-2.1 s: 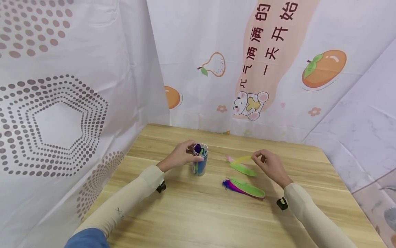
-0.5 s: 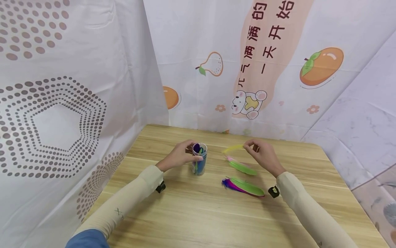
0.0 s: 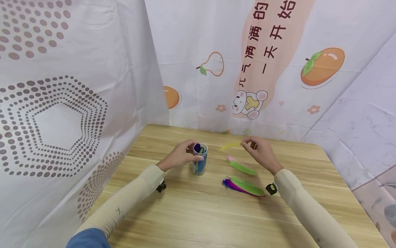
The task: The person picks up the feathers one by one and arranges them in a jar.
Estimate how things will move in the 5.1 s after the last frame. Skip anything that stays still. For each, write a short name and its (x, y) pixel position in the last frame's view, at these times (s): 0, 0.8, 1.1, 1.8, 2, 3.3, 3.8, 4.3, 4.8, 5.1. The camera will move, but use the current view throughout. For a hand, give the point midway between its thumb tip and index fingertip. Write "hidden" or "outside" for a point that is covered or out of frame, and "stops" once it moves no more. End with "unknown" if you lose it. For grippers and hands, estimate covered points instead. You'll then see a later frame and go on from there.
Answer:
yellow feather: (230, 145) (224, 142) (219, 141) (214, 141) (211, 142) (198, 155) (199, 155) (198, 161) (198, 164) (198, 164)
right hand: (241, 144) (234, 140) (230, 140) (224, 138) (222, 139) (203, 148) (204, 146) (200, 150) (205, 148) (213, 148)

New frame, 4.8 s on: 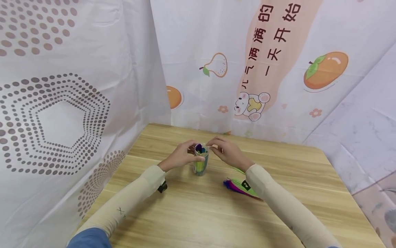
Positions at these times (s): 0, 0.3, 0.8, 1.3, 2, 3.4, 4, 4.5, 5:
right hand: (207, 149) (215, 149) (227, 154) (237, 160) (246, 166) (254, 177) (255, 172) (256, 169) (258, 167)

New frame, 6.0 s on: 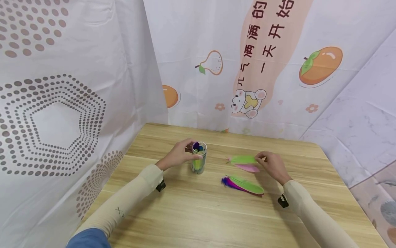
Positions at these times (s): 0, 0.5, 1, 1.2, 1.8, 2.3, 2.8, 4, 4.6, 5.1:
green feather: (243, 160) (243, 158) (241, 155) (240, 154) (239, 152) (236, 149) (234, 145) (224, 136) (223, 134) (216, 137)
right hand: (256, 160) (256, 158) (254, 155) (254, 154) (253, 152) (251, 148) (249, 145) (240, 137) (239, 133) (230, 135)

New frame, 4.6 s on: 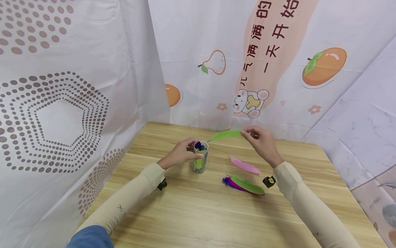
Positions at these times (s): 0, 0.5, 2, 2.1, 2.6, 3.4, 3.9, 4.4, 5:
green feather: (225, 134) (218, 137) (199, 154) (199, 155) (198, 158) stops
right hand: (241, 133) (231, 135) (202, 144) (200, 145) (197, 148) (195, 148) (202, 144) (219, 150) (236, 157)

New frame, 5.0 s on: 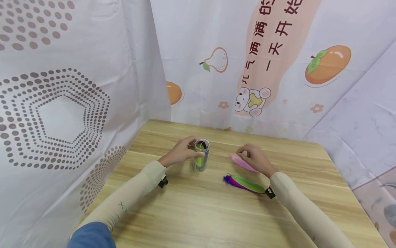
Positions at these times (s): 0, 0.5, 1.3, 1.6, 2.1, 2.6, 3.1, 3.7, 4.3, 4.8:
right hand: (237, 155) (245, 161) (251, 166) (253, 169) (256, 172) (257, 170) (256, 169) (257, 165) (257, 163) (257, 161)

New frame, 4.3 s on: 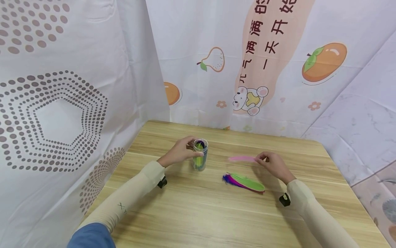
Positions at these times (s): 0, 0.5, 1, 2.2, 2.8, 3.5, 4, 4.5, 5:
pink feather: (242, 158) (242, 157) (242, 155) (240, 149) (239, 146) (235, 143) (233, 140) (227, 138) (222, 137)
right hand: (256, 161) (255, 160) (255, 158) (255, 152) (254, 149) (250, 145) (248, 142) (242, 139) (236, 136)

